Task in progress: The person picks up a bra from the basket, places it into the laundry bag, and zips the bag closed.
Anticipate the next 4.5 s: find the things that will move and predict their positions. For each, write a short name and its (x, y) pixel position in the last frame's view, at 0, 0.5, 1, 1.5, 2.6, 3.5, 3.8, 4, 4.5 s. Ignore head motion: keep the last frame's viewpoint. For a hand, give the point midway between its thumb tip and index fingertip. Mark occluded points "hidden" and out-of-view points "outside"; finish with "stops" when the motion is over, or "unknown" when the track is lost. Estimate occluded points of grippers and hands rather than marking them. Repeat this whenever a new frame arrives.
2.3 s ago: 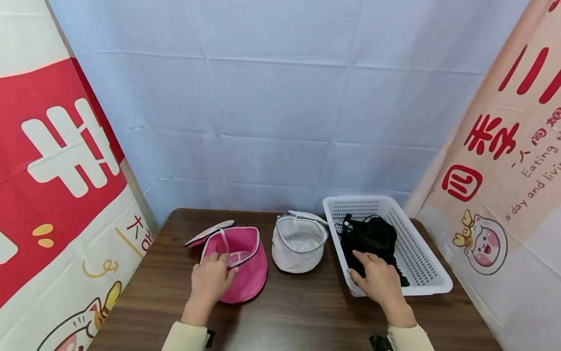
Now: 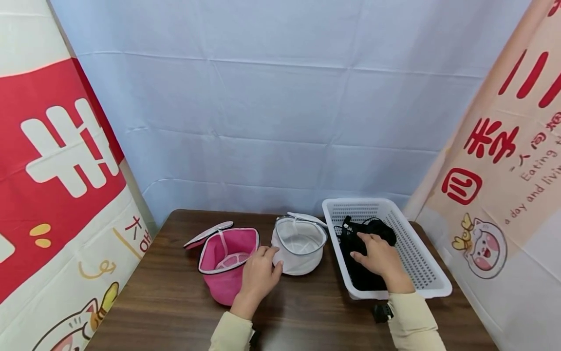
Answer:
left hand: (286, 255) (290, 257) (290, 252) (289, 246) (288, 241) (290, 247) stops
right hand: (362, 243) (362, 239) (356, 237) (357, 234) (360, 235) (370, 241) (371, 242) (371, 245) (377, 248)

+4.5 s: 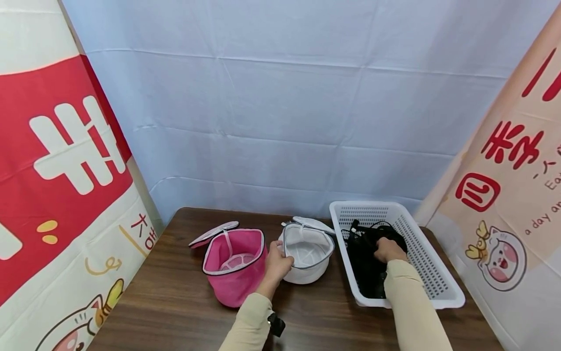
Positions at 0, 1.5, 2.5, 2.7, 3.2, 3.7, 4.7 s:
black bra: (380, 235) (373, 236) (380, 229) (380, 227) (380, 224) (380, 221) (369, 221)
right hand: (385, 254) (389, 236) (396, 230) (397, 229) (398, 226) (397, 224) (390, 224)

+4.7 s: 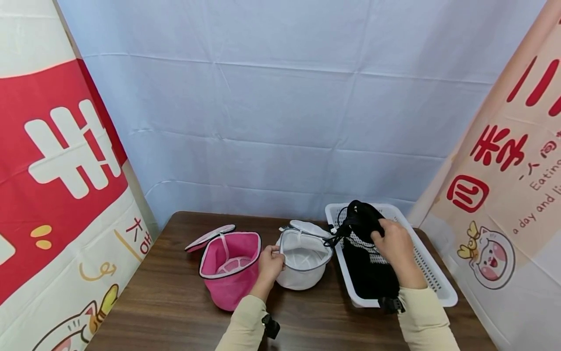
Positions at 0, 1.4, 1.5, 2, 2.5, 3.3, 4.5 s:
black bra: (363, 221) (337, 227) (336, 227) (326, 233) (319, 238) (308, 243) (303, 249)
white mesh laundry bag: (304, 258) (304, 260) (304, 260) (302, 262) (302, 264) (301, 267) (300, 269)
right hand: (384, 225) (359, 236) (357, 236) (345, 241) (337, 245) (322, 255) (316, 258)

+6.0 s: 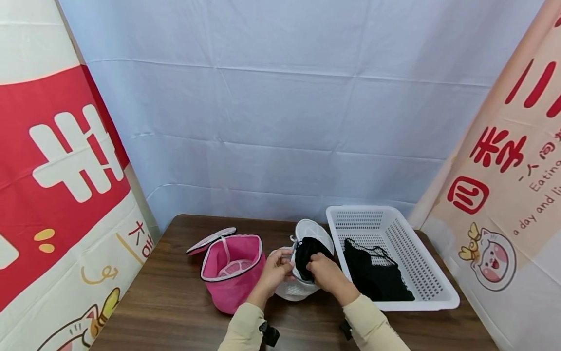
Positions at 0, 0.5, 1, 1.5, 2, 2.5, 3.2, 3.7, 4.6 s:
black bra: (307, 253) (304, 255) (304, 259) (303, 262) (299, 263) (306, 260) (299, 263) (300, 262) (299, 268)
right hand: (319, 272) (316, 273) (311, 270) (313, 268) (312, 272) (310, 276) (306, 276) (304, 279) (313, 273)

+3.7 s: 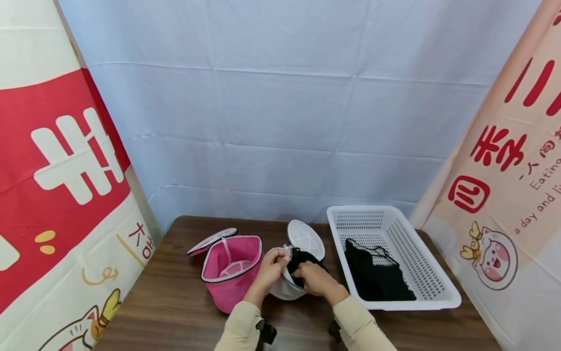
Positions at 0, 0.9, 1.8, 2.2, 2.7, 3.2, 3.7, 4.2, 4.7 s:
left hand: (295, 258) (290, 257) (288, 254) (289, 254) (289, 255) (290, 257) (291, 262) (292, 258) (315, 264)
right hand: (305, 278) (314, 273) (334, 281) (334, 283) (327, 287) (328, 280) stops

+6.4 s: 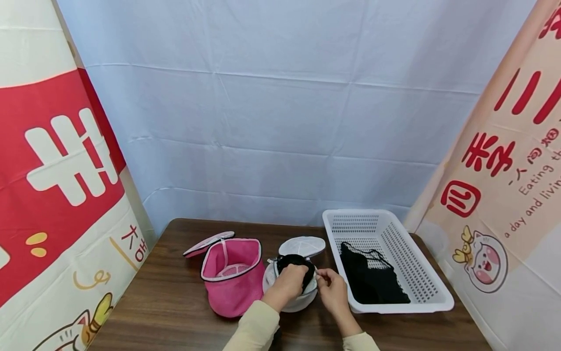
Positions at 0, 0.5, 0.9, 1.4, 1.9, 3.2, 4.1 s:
left hand: (310, 280) (308, 283) (309, 283) (309, 281) (308, 283) (300, 263) (286, 257)

